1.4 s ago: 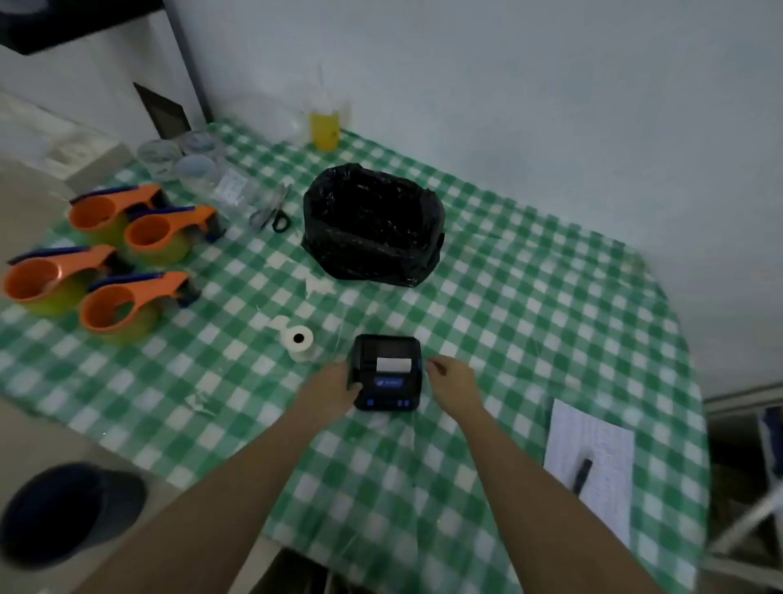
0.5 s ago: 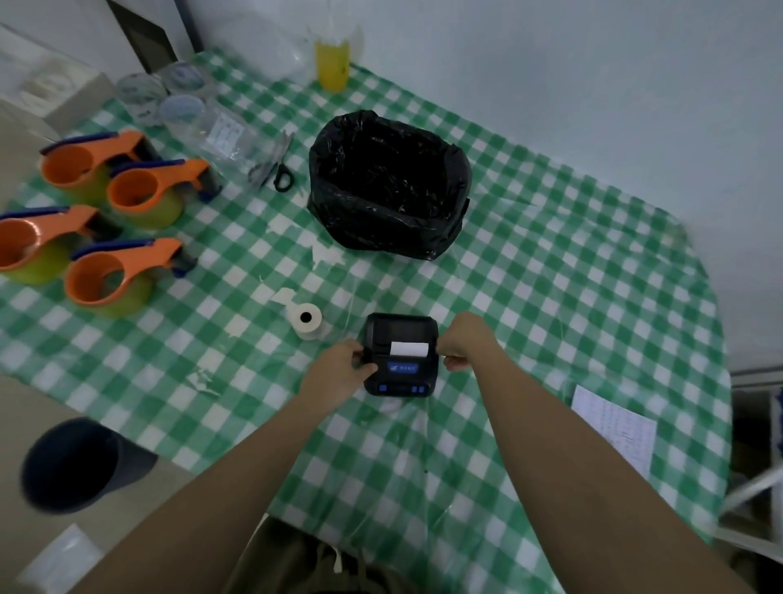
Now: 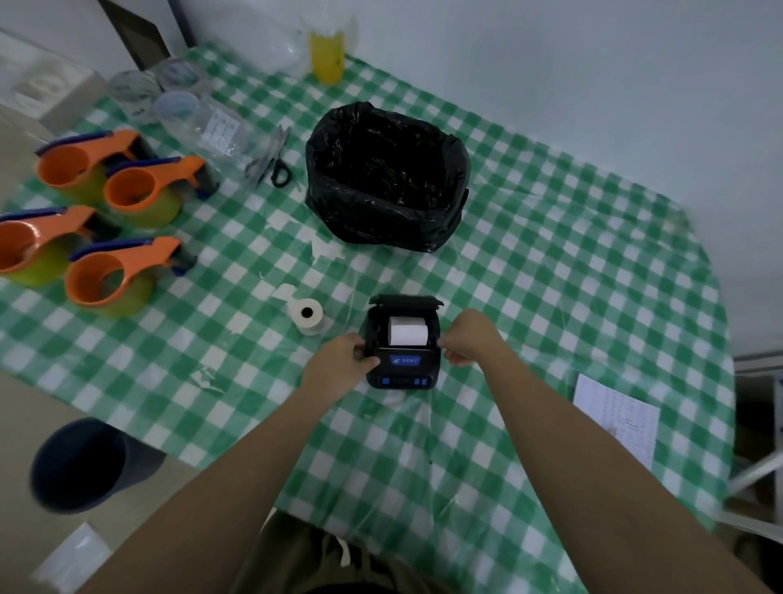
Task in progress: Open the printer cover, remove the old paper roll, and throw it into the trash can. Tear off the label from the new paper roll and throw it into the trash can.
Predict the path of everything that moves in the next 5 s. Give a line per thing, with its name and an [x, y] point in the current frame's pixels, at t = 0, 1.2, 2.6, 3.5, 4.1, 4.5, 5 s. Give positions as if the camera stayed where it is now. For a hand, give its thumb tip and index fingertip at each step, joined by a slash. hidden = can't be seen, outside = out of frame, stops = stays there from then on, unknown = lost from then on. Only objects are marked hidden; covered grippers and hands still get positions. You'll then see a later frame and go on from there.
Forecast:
old white paper roll: [407, 332] [405, 241] [404, 184] stops
new white paper roll: [308, 316] hidden [319, 303] [429, 280] [439, 274] [435, 277] [423, 290]
left hand: [377, 357]/[368, 348] [399, 245]/[366, 255] [333, 313]/[319, 283] [414, 255]/[421, 258] [423, 261]/[423, 240] [417, 257]/[421, 254] [412, 251]/[419, 256]
right hand: [442, 346]/[448, 352] [459, 238]/[454, 234] [409, 315]/[397, 317] [445, 278]/[446, 252] [446, 270]/[451, 248] [441, 267]/[443, 250] [445, 265]/[435, 263]

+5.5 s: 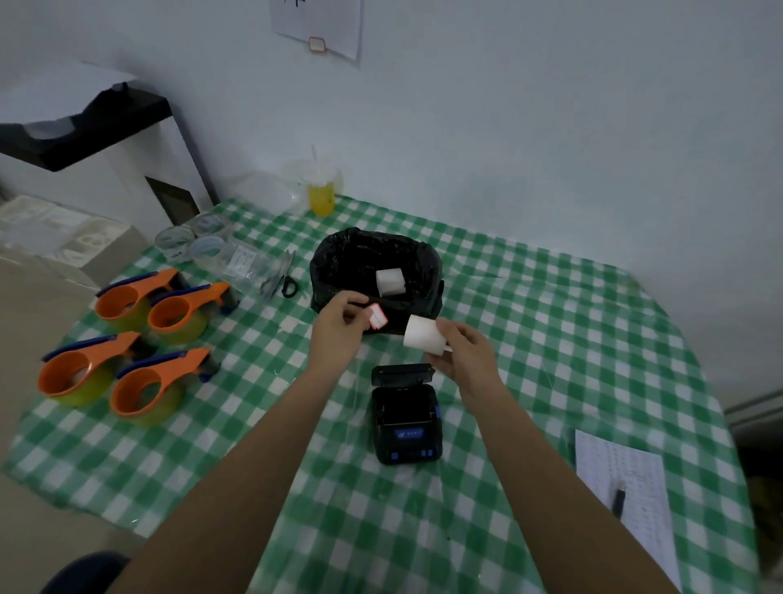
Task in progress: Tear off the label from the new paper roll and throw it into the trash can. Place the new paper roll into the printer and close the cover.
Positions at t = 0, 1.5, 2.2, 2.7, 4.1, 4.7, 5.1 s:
new white paper roll: [425, 334] [431, 339] [401, 333] [413, 330] [401, 405] [403, 406] [407, 415]
red-bordered white label: [376, 316] [394, 299] stops
left hand: [368, 309]/[367, 301] [430, 348]/[431, 317] [400, 315]/[392, 309] [415, 329]/[406, 324] [376, 375]/[376, 364] [381, 374]/[381, 371] [385, 399]/[386, 388]
right hand: [437, 321]/[436, 325] [440, 343]/[437, 324] [406, 362]/[419, 305] [403, 355]/[424, 306] [418, 409]/[420, 412] [420, 425]/[415, 423] [421, 423]/[422, 429]

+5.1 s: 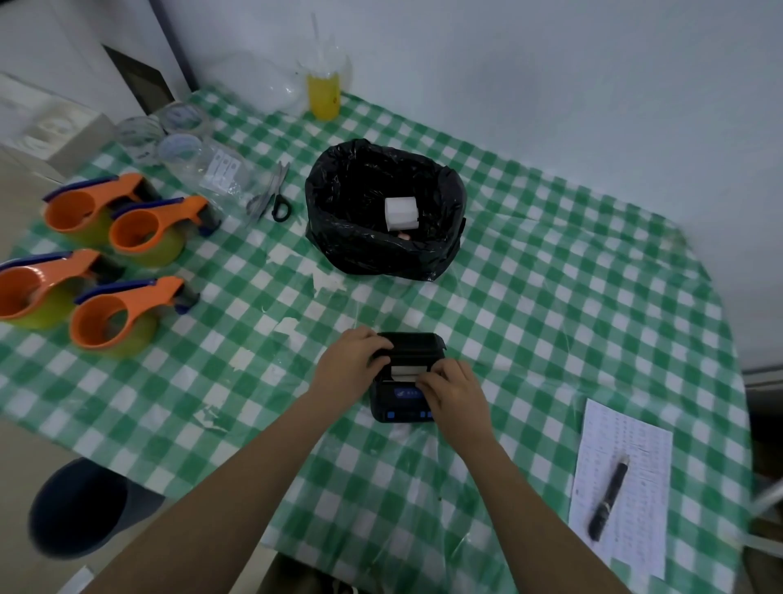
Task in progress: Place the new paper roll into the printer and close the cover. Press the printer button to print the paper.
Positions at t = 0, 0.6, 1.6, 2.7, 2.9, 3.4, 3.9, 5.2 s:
new white paper roll: [409, 372] hidden hidden [424, 404] stops
left hand: [386, 355]/[388, 342] [392, 388]/[393, 355] [390, 391]/[392, 356] [384, 410]/[367, 357] stops
right hand: [424, 384]/[424, 390] [434, 386]/[420, 355] [430, 387]/[418, 360] [435, 396]/[441, 365] stops

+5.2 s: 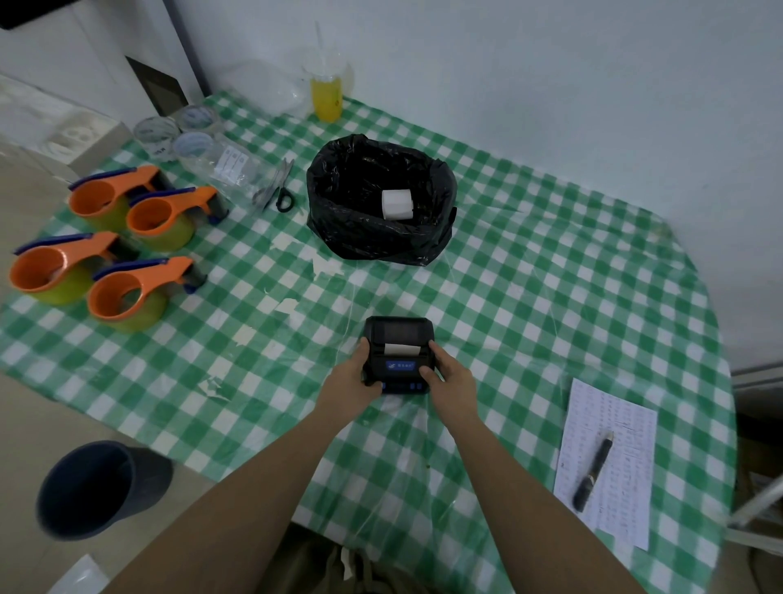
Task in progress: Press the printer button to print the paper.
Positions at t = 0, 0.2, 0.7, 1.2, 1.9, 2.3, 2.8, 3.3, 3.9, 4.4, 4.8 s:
right hand: [425, 370]/[431, 343] [426, 370]/[432, 343] [432, 386]/[429, 357] [425, 390]/[428, 358] stops

